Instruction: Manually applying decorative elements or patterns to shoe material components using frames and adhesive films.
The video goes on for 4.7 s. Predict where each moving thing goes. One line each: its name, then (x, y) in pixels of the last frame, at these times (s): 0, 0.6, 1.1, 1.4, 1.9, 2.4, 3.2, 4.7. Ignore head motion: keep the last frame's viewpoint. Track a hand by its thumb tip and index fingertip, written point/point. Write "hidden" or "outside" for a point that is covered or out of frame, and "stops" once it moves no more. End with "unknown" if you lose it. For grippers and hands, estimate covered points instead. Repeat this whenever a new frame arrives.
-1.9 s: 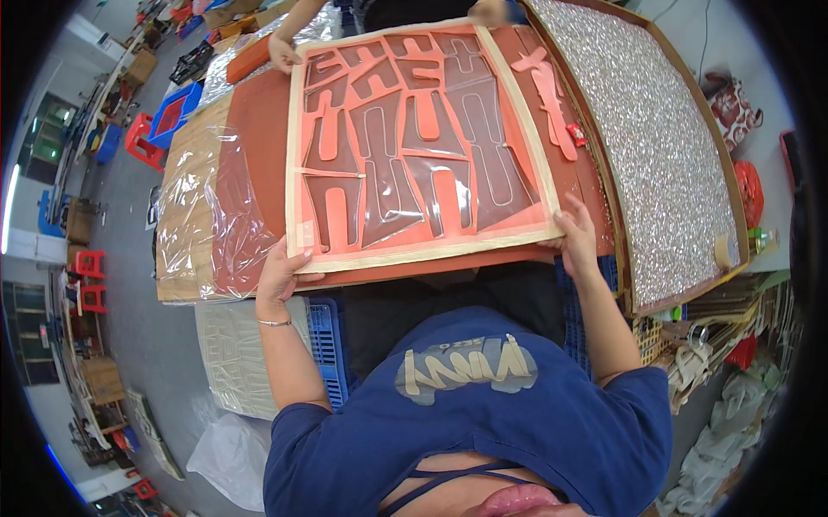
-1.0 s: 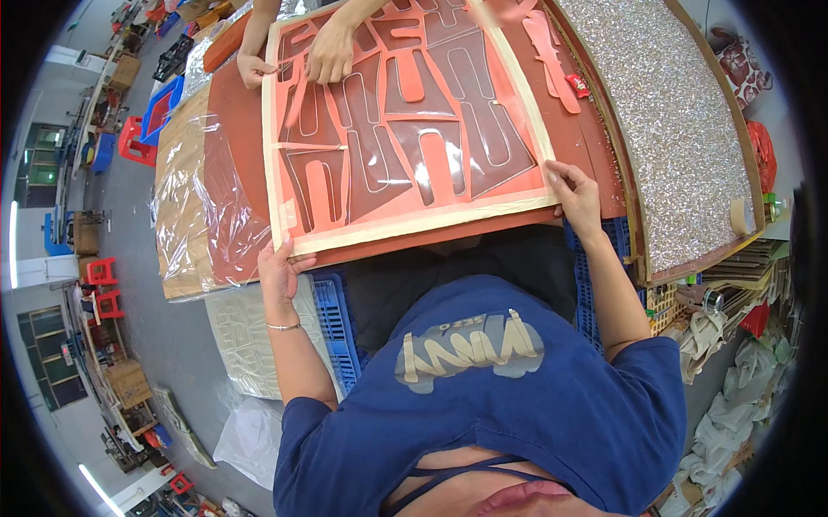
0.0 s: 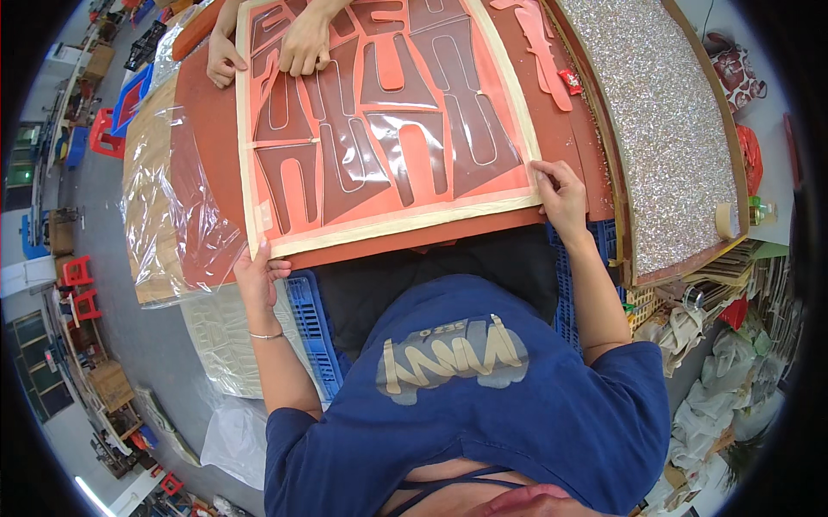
pink cut-out template sheet with clear film and taped border: (378, 114) (355, 125) (355, 123) (355, 122) (356, 124) (364, 114) (376, 110) (347, 111)
left hand: (263, 238)/(270, 240) (265, 236)/(272, 242) (266, 235)/(272, 243) (264, 236)/(271, 243) (267, 237)/(270, 246) (262, 238)/(266, 246) (258, 238)/(264, 245) (291, 142)/(263, 128)
right hand: (541, 173)/(534, 164) (544, 168)/(540, 159) (543, 168)/(538, 158) (544, 167)/(539, 159) (542, 169)/(539, 160) (540, 172)/(537, 164) (529, 174)/(534, 173) (320, 249)/(300, 188)

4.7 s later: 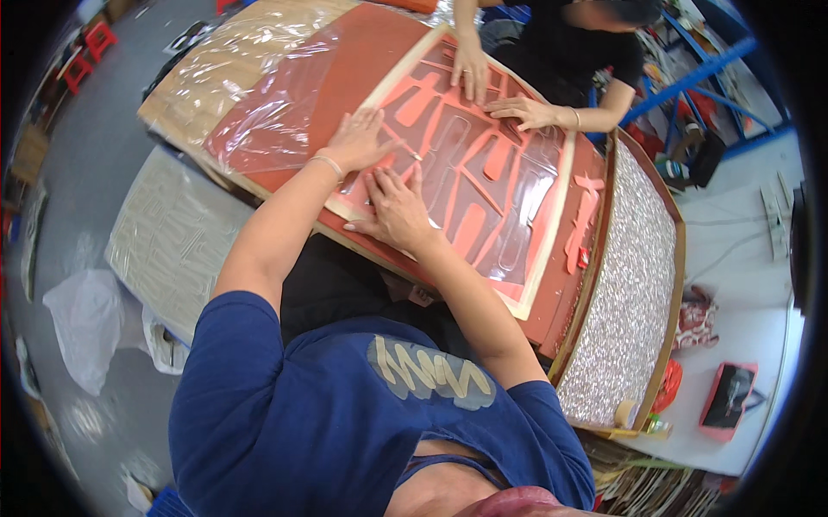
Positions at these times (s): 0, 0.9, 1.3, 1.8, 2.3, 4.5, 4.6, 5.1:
right hand: (351, 228)/(379, 176) (500, 197)/(503, 188) (496, 205)/(498, 191) (561, 232)/(554, 232) (545, 273)/(540, 276) (483, 205)/(514, 186) (491, 200)/(513, 186) (508, 171)/(519, 173)

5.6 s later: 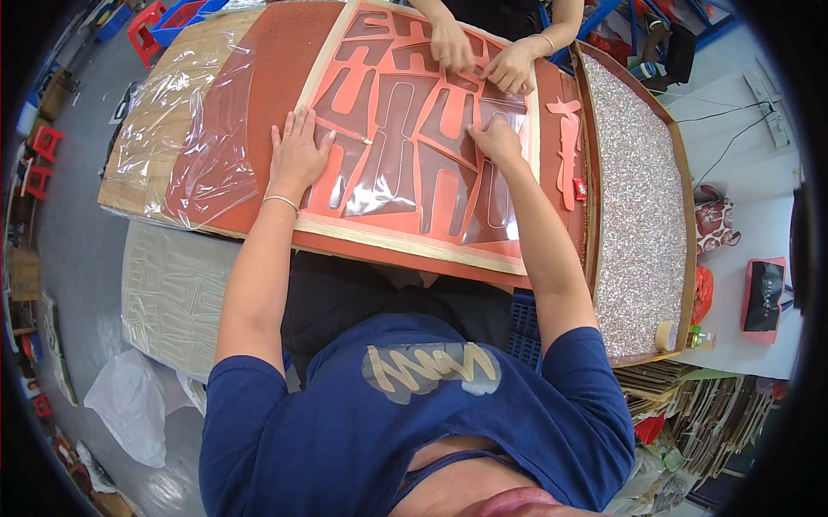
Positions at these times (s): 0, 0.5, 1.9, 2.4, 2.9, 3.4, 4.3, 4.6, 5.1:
long rounded pink strip: (568, 162) (568, 162) (568, 162) (568, 162) (571, 155) (584, 165) (503, 171) stops
left hand: (330, 136)/(308, 109) (331, 136)/(311, 111) (325, 139)/(311, 117) (320, 139)/(305, 117) (324, 137)/(309, 113) (315, 124)/(316, 111) (478, 162)/(475, 158) (479, 137)/(477, 133) (480, 142)/(479, 135)
right hand: (469, 130)/(489, 130) (404, 163)/(420, 123) (420, 63)/(457, 54) (485, 83)/(495, 80) (556, 140)/(573, 145) (584, 132)/(584, 133) (499, 138)/(501, 127) stops

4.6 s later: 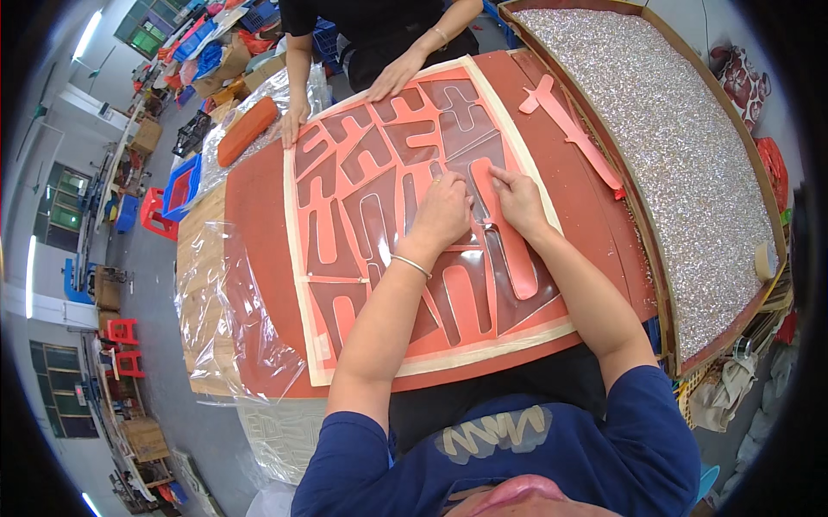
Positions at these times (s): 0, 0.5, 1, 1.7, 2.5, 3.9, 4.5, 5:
long rounded pink strip: (505, 229) (505, 228) (509, 232) (508, 226) (502, 225) (483, 227) stops
long rounded pink strip: (582, 142) (582, 142) (582, 142) (582, 142) (582, 142) (457, 250) (416, 241) (416, 241)
left hand: (470, 200)/(466, 195) (474, 203)/(470, 197) (474, 205)/(478, 186) (500, 199)/(473, 168) (495, 204)/(473, 169) (468, 256)/(473, 247) (414, 260)/(407, 255) (414, 262)/(403, 256)
right hand: (496, 180)/(491, 168) (496, 180)/(492, 170) (493, 179)/(490, 170) (532, 265)/(527, 255) (542, 273)/(532, 256) (417, 209)/(414, 186) (385, 180)/(391, 177) (386, 179)/(393, 176)

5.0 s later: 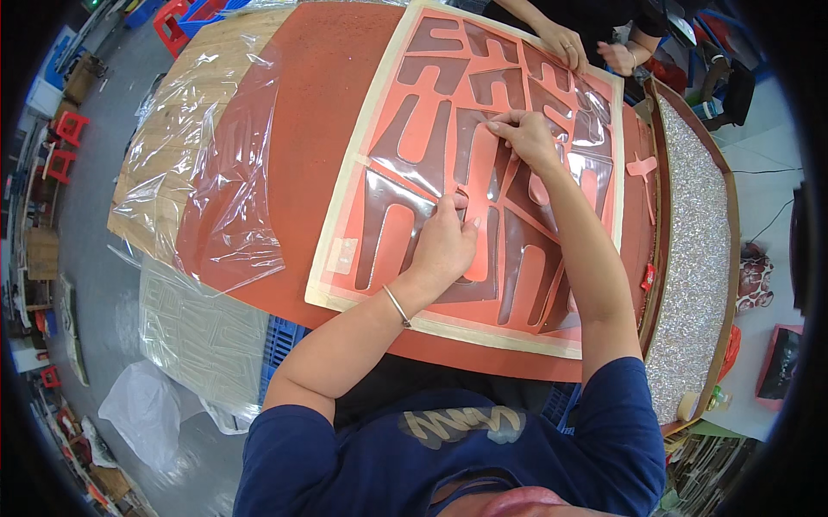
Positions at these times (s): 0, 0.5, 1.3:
left hand: (474, 223)/(459, 208) (474, 219)/(456, 204) (474, 250)/(462, 239)
right hand: (490, 125)/(493, 127) (486, 127)/(491, 126) (502, 210)/(473, 189)

